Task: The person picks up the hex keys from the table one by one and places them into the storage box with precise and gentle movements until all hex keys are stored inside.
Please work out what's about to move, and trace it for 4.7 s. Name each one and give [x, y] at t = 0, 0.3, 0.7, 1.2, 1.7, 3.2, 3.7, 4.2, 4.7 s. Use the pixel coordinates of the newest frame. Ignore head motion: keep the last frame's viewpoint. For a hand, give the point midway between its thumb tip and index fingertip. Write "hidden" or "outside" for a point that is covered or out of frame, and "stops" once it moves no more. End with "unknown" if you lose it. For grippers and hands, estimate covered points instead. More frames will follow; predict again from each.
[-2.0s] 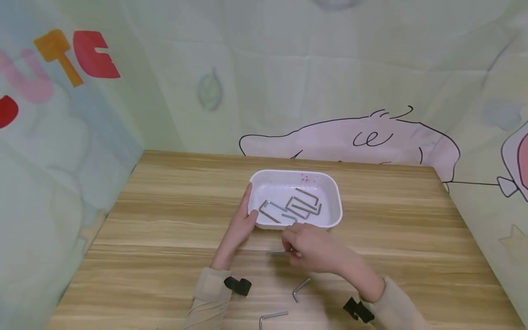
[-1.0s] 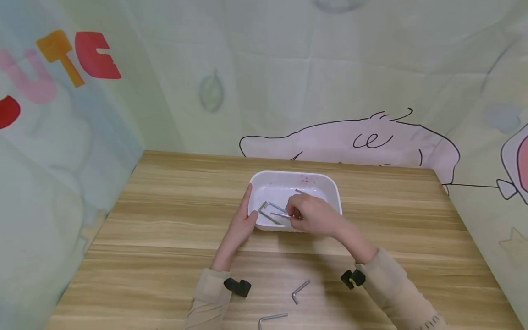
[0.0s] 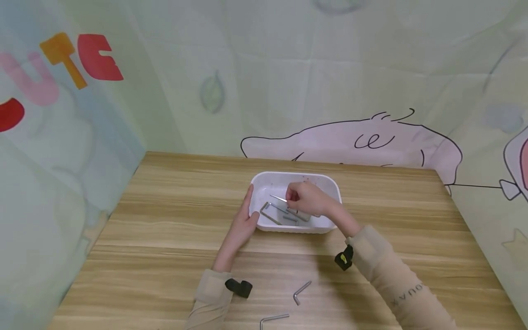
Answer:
right hand: [278, 202] [277, 200] [278, 199] [272, 196] [271, 196] [265, 202] [266, 208] [268, 215] [271, 224]

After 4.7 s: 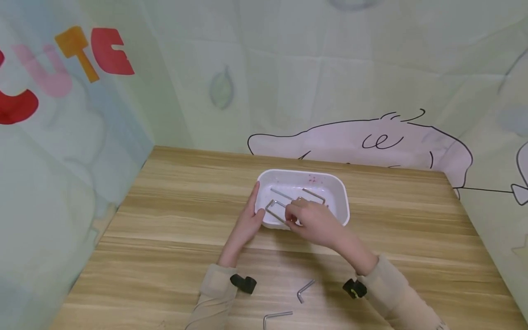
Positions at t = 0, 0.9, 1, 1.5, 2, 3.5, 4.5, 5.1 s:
right hand: [277, 221] [276, 249] [276, 253] [276, 269] [273, 289] [268, 309] [265, 307] [266, 304]

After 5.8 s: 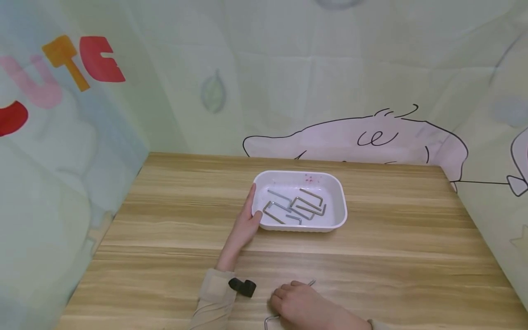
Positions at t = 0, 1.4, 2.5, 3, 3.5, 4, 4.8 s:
silver hex key: [276, 317] [280, 323] [294, 295] [298, 281] [300, 266] [301, 254] [304, 227]
right hand: [267, 307] [272, 314] [291, 292] [296, 280] [299, 267] [299, 256] [301, 230]

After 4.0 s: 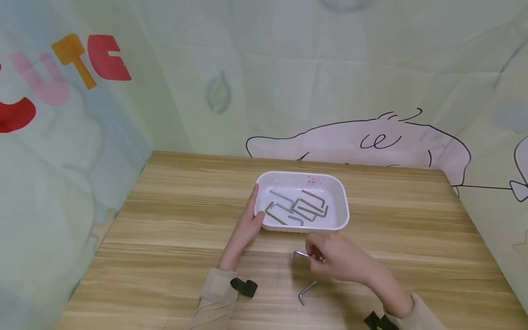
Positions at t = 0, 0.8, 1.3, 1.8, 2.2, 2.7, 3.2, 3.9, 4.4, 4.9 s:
silver hex key: [304, 255] [306, 228] [308, 209] [310, 198] [310, 191] [305, 187] [302, 189] [302, 192] [303, 198] [304, 198]
right hand: [302, 256] [304, 231] [305, 214] [306, 204] [305, 196] [299, 191] stops

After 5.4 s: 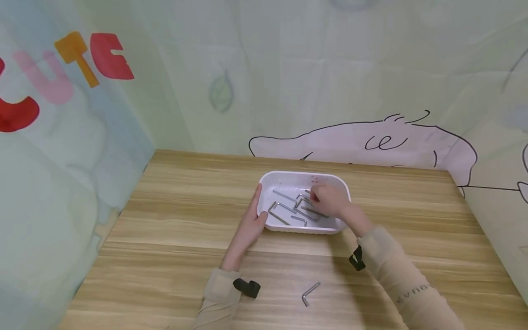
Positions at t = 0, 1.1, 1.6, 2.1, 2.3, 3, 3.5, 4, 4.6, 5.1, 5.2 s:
right hand: [302, 201] [302, 220] [301, 229] [300, 247] [301, 258] [302, 279] [302, 296] stops

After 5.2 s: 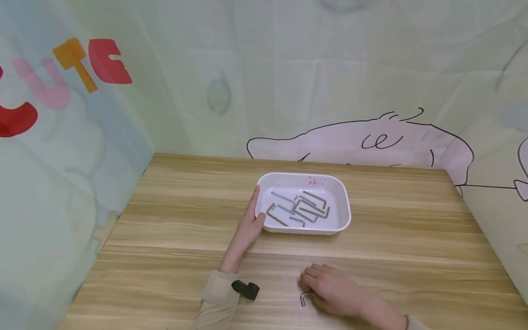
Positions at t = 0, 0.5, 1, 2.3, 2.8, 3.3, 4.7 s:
short silver hex key: [308, 293] [308, 291] [313, 282] [318, 236] [321, 223] [321, 215] [317, 215]
right hand: [297, 290] [298, 289] [304, 280] [309, 237] [312, 224] [313, 217] [309, 216]

